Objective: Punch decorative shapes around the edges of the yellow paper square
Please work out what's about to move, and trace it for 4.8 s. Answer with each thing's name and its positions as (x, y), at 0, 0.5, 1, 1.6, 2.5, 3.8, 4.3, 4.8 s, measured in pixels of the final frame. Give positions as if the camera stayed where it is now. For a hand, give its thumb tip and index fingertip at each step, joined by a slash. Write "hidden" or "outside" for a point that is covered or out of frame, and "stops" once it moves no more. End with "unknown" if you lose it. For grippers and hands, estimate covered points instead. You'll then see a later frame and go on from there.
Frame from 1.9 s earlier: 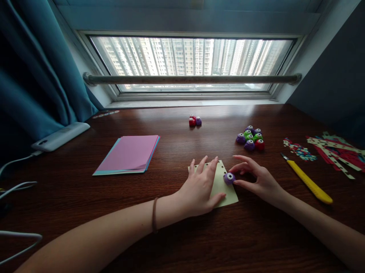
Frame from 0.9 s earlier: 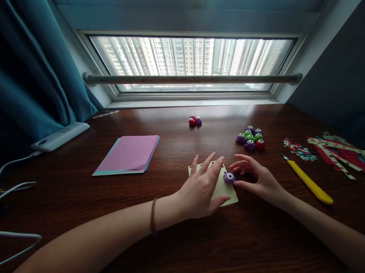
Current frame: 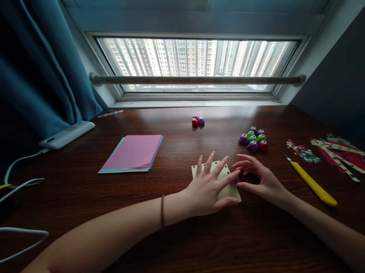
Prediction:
purple craft punch: (234, 180) hidden hidden hidden (236, 180) (249, 148) stops
right hand: (238, 182)/(238, 157) (216, 148)/(217, 137) (214, 150)/(215, 141) (209, 151)/(215, 143) (227, 151)/(224, 144) (250, 151)/(250, 140) (240, 168)/(239, 164) (235, 178)/(237, 178)

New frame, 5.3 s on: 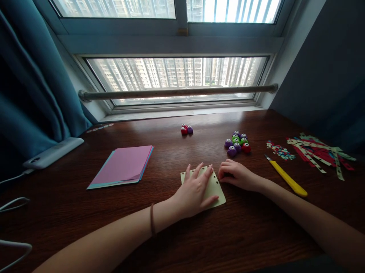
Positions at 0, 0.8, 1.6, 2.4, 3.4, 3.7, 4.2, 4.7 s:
purple craft punch: (190, 130) (190, 130) (190, 130) (190, 130) (222, 158) (230, 157) (223, 170) (229, 174)
tiny yellow paper cutout: (220, 180) (261, 129) hidden hidden hidden hidden hidden hidden
right hand: (220, 179)/(222, 181) (263, 131)/(262, 128) (282, 128)/(283, 124) (200, 136)/(196, 131) (221, 163)/(219, 154) (231, 164)/(228, 153) (226, 175)/(222, 167) (233, 181)/(228, 173)

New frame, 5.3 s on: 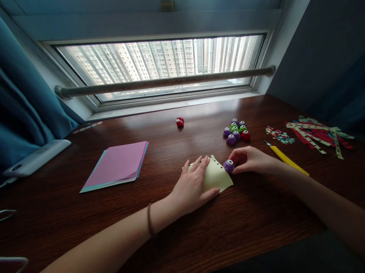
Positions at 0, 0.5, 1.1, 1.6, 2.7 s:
purple craft punch: (229, 165) (227, 168) (225, 170) (224, 172) (227, 173)
right hand: (232, 174)/(229, 165) (231, 174)/(228, 167) (229, 175)/(223, 168) (228, 177)/(222, 169) (229, 178)/(219, 153)

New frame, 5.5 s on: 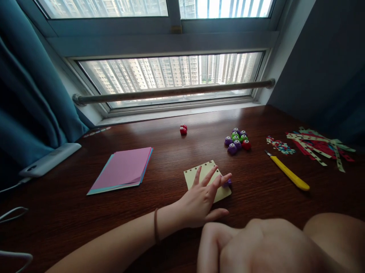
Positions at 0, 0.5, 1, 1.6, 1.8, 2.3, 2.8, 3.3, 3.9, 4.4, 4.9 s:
purple craft punch: (228, 183) (228, 182) (228, 179) (229, 176) (233, 163) (236, 153) stops
tiny yellow paper cutout: hidden hidden hidden hidden hidden hidden (228, 187) (228, 187) (250, 139) (279, 132) hidden

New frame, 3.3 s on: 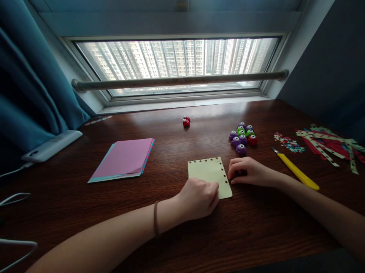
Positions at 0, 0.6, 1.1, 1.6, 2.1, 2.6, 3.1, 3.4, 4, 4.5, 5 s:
yellow paper square: (209, 178) (209, 178) (209, 178) (209, 178) (209, 178) (209, 178) (209, 178) (209, 178) (205, 177) (202, 173) (202, 172)
red craft punch: (188, 120) (188, 120) (188, 120) (188, 120) (188, 120) (188, 120) (186, 121) (186, 123) (228, 161) (229, 171) (227, 172)
tiny yellow paper cutout: (230, 182) (257, 134) (289, 127) hidden hidden hidden hidden hidden hidden hidden hidden
left hand: (216, 193)/(212, 196) (215, 193)/(212, 196) (215, 192)/(212, 196) (216, 192)/(212, 196) (215, 193)/(212, 197) (215, 194)/(212, 196) (215, 197)/(212, 196) (215, 198)/(212, 196) (223, 197)/(212, 180) (219, 187)/(210, 168) (219, 188)/(210, 168)
right hand: (232, 182)/(232, 180) (257, 137)/(257, 135) (296, 119)/(298, 116) (293, 119)/(295, 117) (287, 121)/(287, 119) (228, 136)/(227, 137) (187, 125)/(181, 117) (188, 127)/(184, 125) (232, 166)/(229, 155) (233, 175)/(228, 171) (230, 177)/(226, 173)

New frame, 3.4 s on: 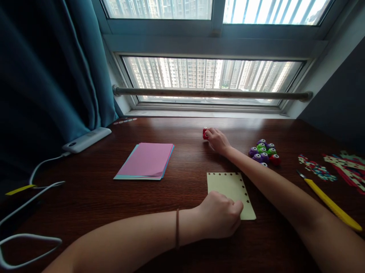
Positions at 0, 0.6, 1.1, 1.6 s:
yellow paper square: (229, 195) (226, 191) (222, 187) (222, 186)
red craft punch: (207, 133) (254, 178) (255, 190) (253, 190)
left hand: (237, 217)/(234, 214) (246, 217)/(233, 196) (241, 206)/(230, 182) (242, 206)/(231, 183)
right hand: (209, 137)/(205, 135) (259, 184)/(255, 173) (260, 195)/(254, 189) (256, 196)/(251, 191)

